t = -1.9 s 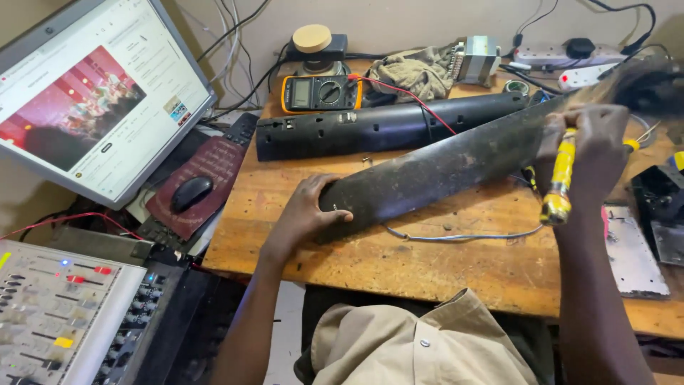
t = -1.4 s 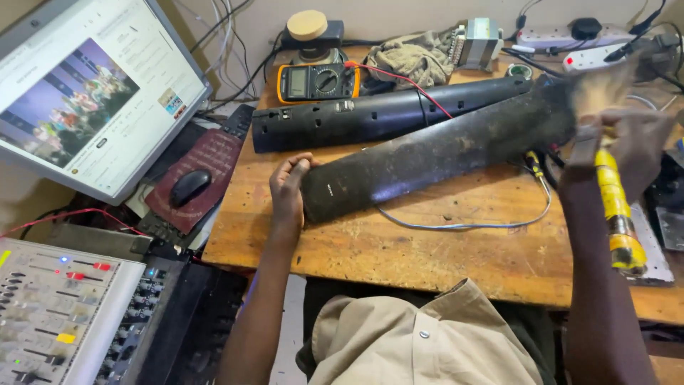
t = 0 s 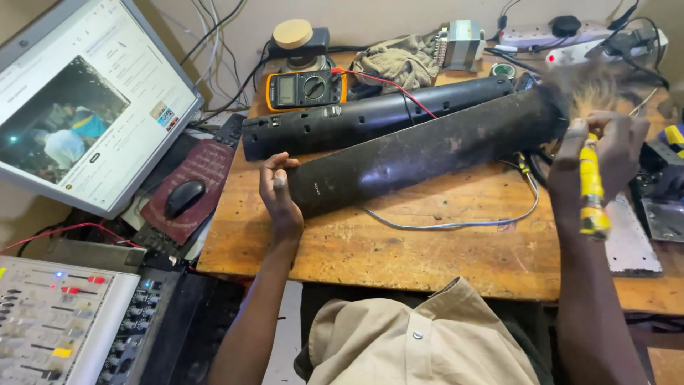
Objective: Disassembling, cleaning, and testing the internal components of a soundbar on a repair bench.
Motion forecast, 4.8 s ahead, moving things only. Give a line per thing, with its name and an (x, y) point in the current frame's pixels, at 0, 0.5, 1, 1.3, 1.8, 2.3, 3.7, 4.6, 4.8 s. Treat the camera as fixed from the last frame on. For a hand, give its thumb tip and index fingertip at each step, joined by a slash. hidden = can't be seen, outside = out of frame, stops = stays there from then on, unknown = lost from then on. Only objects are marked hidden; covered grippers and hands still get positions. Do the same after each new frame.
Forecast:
yellow-handled brush: (589, 144) (530, 161) (470, 195) (559, 155) (594, 108) (566, 137) stops
soundbar front panel with speakers: (427, 149) (433, 141) (437, 145) (430, 145) (432, 146) (415, 137) (380, 171) (389, 174) (388, 177)
left hand: (279, 173)/(286, 156) (272, 171)/(278, 158) (272, 172)/(277, 160) (270, 172)/(276, 159) (273, 172)/(264, 166) (254, 163)/(233, 159) (216, 186)/(222, 180) (338, 140)/(342, 129) (357, 154)/(354, 153)
right hand: (577, 129)/(584, 127) (502, 141)/(499, 145) (439, 188)/(427, 196) (548, 131)/(550, 134) (585, 123)/(603, 96) (537, 103)/(576, 69) (526, 161)/(519, 131) (536, 175)/(524, 169) (527, 174)/(522, 164)

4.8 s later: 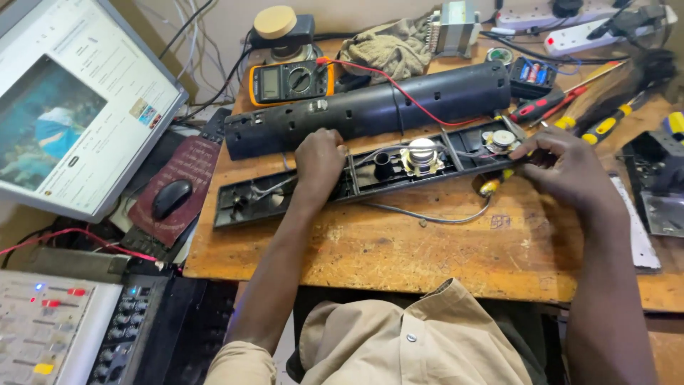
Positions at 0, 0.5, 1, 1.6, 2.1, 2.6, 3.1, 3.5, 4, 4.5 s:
soundbar front panel with speakers: (372, 174) (393, 168) (393, 168) (393, 168) (375, 168) (365, 168) (360, 178) (350, 184) (349, 183) (356, 182)
left hand: (343, 147)/(340, 147) (397, 140)/(394, 144) (616, 220)/(616, 217) (487, 149)/(489, 133) (399, 191)/(382, 150) (339, 177)/(337, 170) (334, 180)/(331, 177) (254, 189)/(263, 173) (241, 192)/(238, 182) (237, 189)/(229, 181)
right hand: (521, 167)/(516, 156) (617, 128)/(623, 124) outside (660, 135)/(655, 130) (524, 138)/(522, 122) (397, 147)/(392, 148) (390, 157)/(386, 154) (312, 152)/(304, 145) (343, 98)/(334, 86) (373, 143)/(366, 83)

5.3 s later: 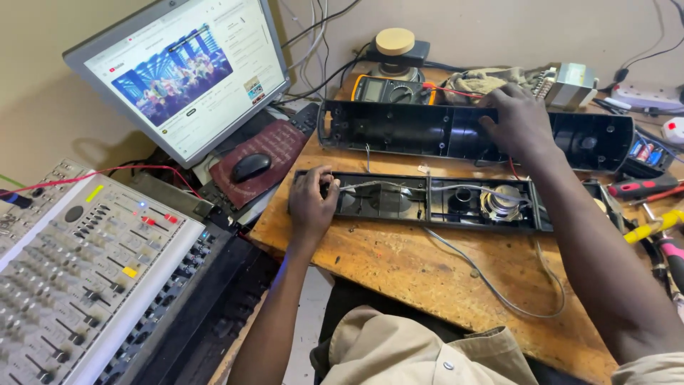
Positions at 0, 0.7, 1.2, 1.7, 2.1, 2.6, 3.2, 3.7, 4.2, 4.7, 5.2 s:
curved black soundbar back cover: (470, 134) (471, 127) (469, 131) (467, 130) (454, 131) (444, 131) (450, 129) (451, 137) stops
pink-handled screwdriver: (670, 251) (670, 251) (670, 251) (670, 251) (670, 251) (676, 254) (558, 176) (455, 108) (383, 110) (378, 110) (358, 112)
left hand: (335, 181)/(329, 169) (354, 145)/(351, 132) (350, 131)/(346, 137) (359, 146)/(348, 147) (369, 143)/(361, 142) (368, 144)/(355, 142) (326, 127)/(337, 125) (318, 135)/(334, 123) (316, 136)/(333, 123) (315, 137)/(334, 124) (321, 140)/(337, 127)
right hand: (482, 120)/(482, 105) (490, 106)/(486, 105) (498, 103)/(493, 102) (497, 115)/(491, 108) (659, 114)/(657, 108) outside (601, 198)/(622, 175) (445, 95)/(471, 85) (366, 110)/(380, 92) (360, 112)/(374, 94) (335, 131)/(340, 110)

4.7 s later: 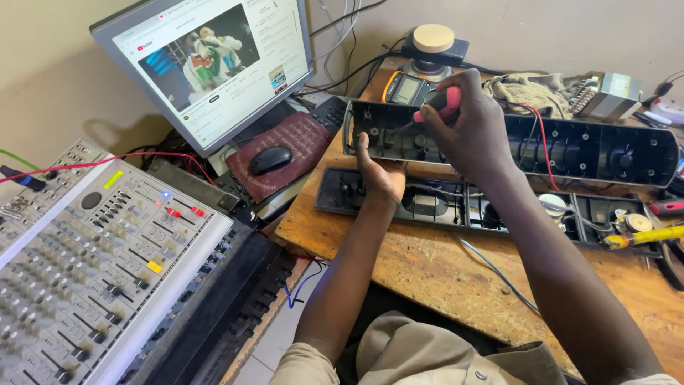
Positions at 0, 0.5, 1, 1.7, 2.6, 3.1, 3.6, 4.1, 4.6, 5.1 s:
pink-handled screwdriver: (431, 110) (410, 112) (404, 114) (415, 116) hidden hidden hidden hidden (404, 125) (413, 127)
right hand: (425, 112)/(442, 94) (397, 130)/(405, 108) (396, 118)/(403, 86) (399, 122)/(414, 80) (428, 133)/(406, 131) (428, 134)/(400, 128) (399, 140)/(396, 124) (397, 123)/(409, 86) (396, 145)/(392, 92) (429, 136)/(404, 128)

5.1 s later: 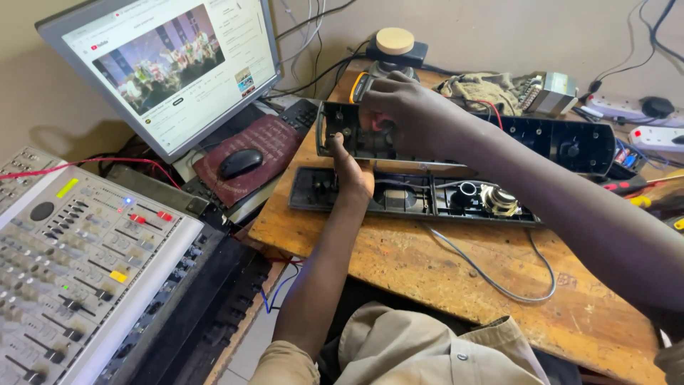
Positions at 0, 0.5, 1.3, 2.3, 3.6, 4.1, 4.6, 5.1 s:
pink-handled screwdriver: (379, 119) (378, 117) (377, 115) hidden (384, 107) (382, 112) (397, 108) hidden
right hand: (395, 127)/(371, 121) (389, 127)/(376, 132) (371, 127)/(367, 88) (407, 116)/(378, 122) (372, 92)/(389, 76) (370, 125)/(373, 78) (414, 107)/(391, 106) (382, 100)/(386, 100)

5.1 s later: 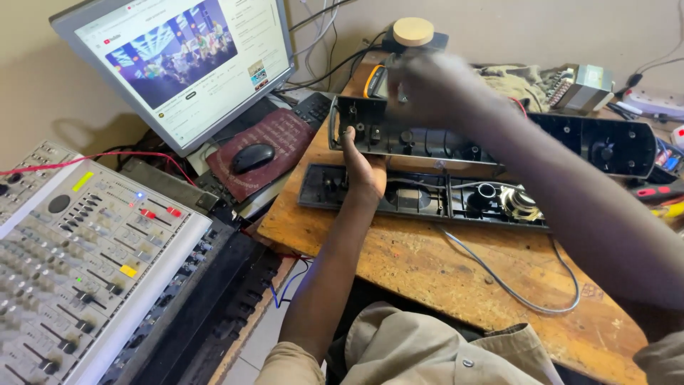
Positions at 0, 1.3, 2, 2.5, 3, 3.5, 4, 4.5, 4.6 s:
curved black soundbar back cover: (489, 138) (486, 138) (504, 132) (511, 131) (529, 137) stops
pink-handled screwdriver: hidden (422, 165) (561, 175) (660, 222) outside outside outside (683, 289) outside
small black plastic bracket: hidden hidden hidden (375, 150) (456, 161) (678, 248) (656, 241) (647, 231) (641, 223)
small silver screw: hidden hidden (513, 113) (634, 146) outside hidden hidden hidden hidden
left hand: (348, 127)/(359, 122) (349, 124)/(360, 123) (378, 121)/(370, 125) (383, 148)/(384, 143) (451, 150)/(458, 158) (668, 246)/(671, 242) (658, 230)/(658, 241) (644, 229)/(636, 222) (642, 228)/(639, 215)
right hand: (394, 100)/(399, 99) (378, 121)/(382, 123) (526, 116)/(523, 112) (642, 152)/(642, 152) outside outside outside (674, 247)/(683, 234) (674, 252)/(683, 235)

